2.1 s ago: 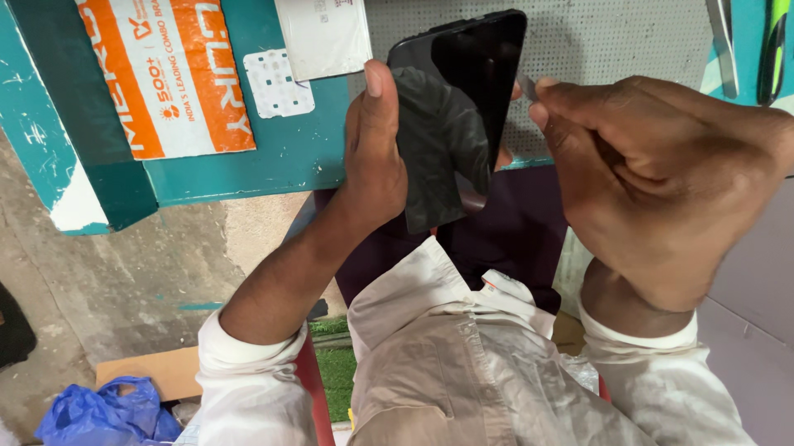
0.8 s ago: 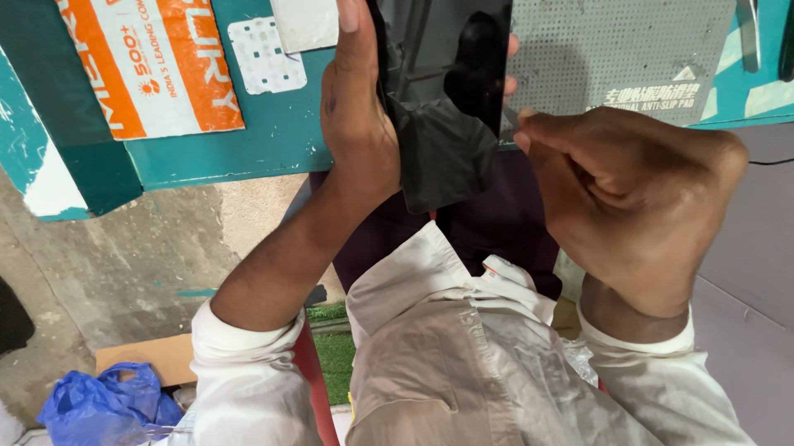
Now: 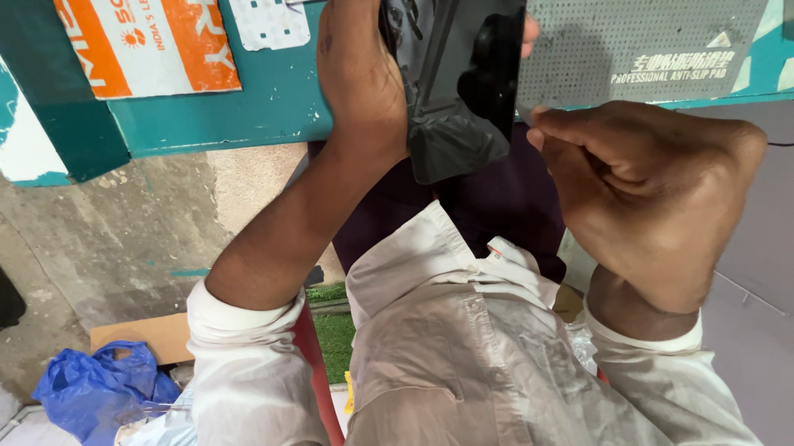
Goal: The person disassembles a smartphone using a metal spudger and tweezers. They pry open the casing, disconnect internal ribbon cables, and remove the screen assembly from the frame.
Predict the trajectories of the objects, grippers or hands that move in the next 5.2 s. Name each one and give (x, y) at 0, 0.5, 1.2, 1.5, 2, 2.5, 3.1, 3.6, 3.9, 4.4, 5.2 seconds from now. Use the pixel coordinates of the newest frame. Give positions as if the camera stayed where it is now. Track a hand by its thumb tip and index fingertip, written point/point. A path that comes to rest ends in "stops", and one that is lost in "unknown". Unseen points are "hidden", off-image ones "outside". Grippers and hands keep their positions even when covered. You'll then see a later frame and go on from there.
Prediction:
black smartphone: (457, 68) (457, 75) (454, 76) (464, 53) (475, 10) (473, 11) (467, 18) (433, 7) (434, 30) (462, 24) (478, 22)
thin metal spudger: (526, 116) (516, 137) (524, 150) (579, 104) (559, 66) (552, 70) (567, 64) (574, 97) (595, 97) (594, 33) outside
left hand: (441, 13)/outside (368, 9)/(378, 17) (370, 3)/(381, 7) outside outside outside outside (307, 14)/outside outside outside (405, 32)/(454, 5)
right hand: (560, 118)/(548, 111) (548, 139)/(539, 134) (558, 148)/(559, 138) (587, 105)/(601, 104) (570, 71)/(581, 83) (563, 72)/(576, 86) (583, 70)/(595, 77) (585, 116)/(588, 122) (629, 99)/(627, 105) (612, 54)/(619, 49) outside

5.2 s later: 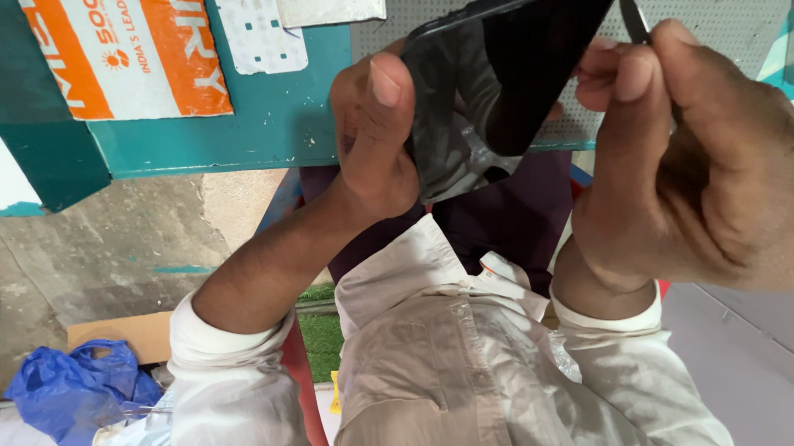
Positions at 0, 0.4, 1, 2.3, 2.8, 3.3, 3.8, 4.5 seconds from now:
black smartphone: (490, 89) (491, 87) (498, 84) (489, 88) (490, 90) (502, 102) (506, 107) (501, 97)
thin metal spudger: (635, 24) (623, 19) (642, 14) hidden hidden hidden (578, 55) hidden
left hand: (416, 101)/(464, 62) (400, 89)/(483, 51) (397, 93)/(514, 26) (409, 71)/(520, 16) (414, 79)/(531, 37) (421, 95)/(537, 75) (424, 70)/(547, 83) (382, 41)/(567, 53)
right hand: (648, 50)/(680, 38) (637, 41)/(634, 53) (646, 68)/(639, 51) (669, 82)/(636, 43) (656, 91)/(626, 63) (643, 92)/(616, 76) (631, 80)/(611, 71) (637, 70)/(639, 58)

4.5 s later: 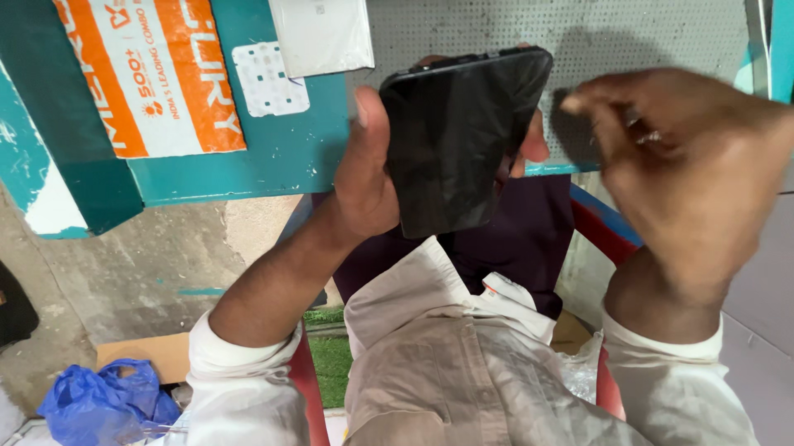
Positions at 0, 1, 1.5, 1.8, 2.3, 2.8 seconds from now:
black smartphone: (462, 136) (479, 147) (474, 143) (475, 143) (474, 136) (476, 132)
thin metal spudger: hidden (607, 148) (596, 141) (594, 134) (575, 127) (577, 101)
left hand: (351, 101)/(523, 95) (374, 117)/(536, 97) (378, 119)/(538, 90) (376, 120)/(535, 90) (382, 145)/(522, 88) (388, 152)/(518, 97)
right hand: (596, 104)/(595, 94) (606, 143)/(645, 160) (583, 145)/(624, 151) (600, 134)/(622, 139) (577, 122)/(591, 146) (583, 121)/(614, 142)

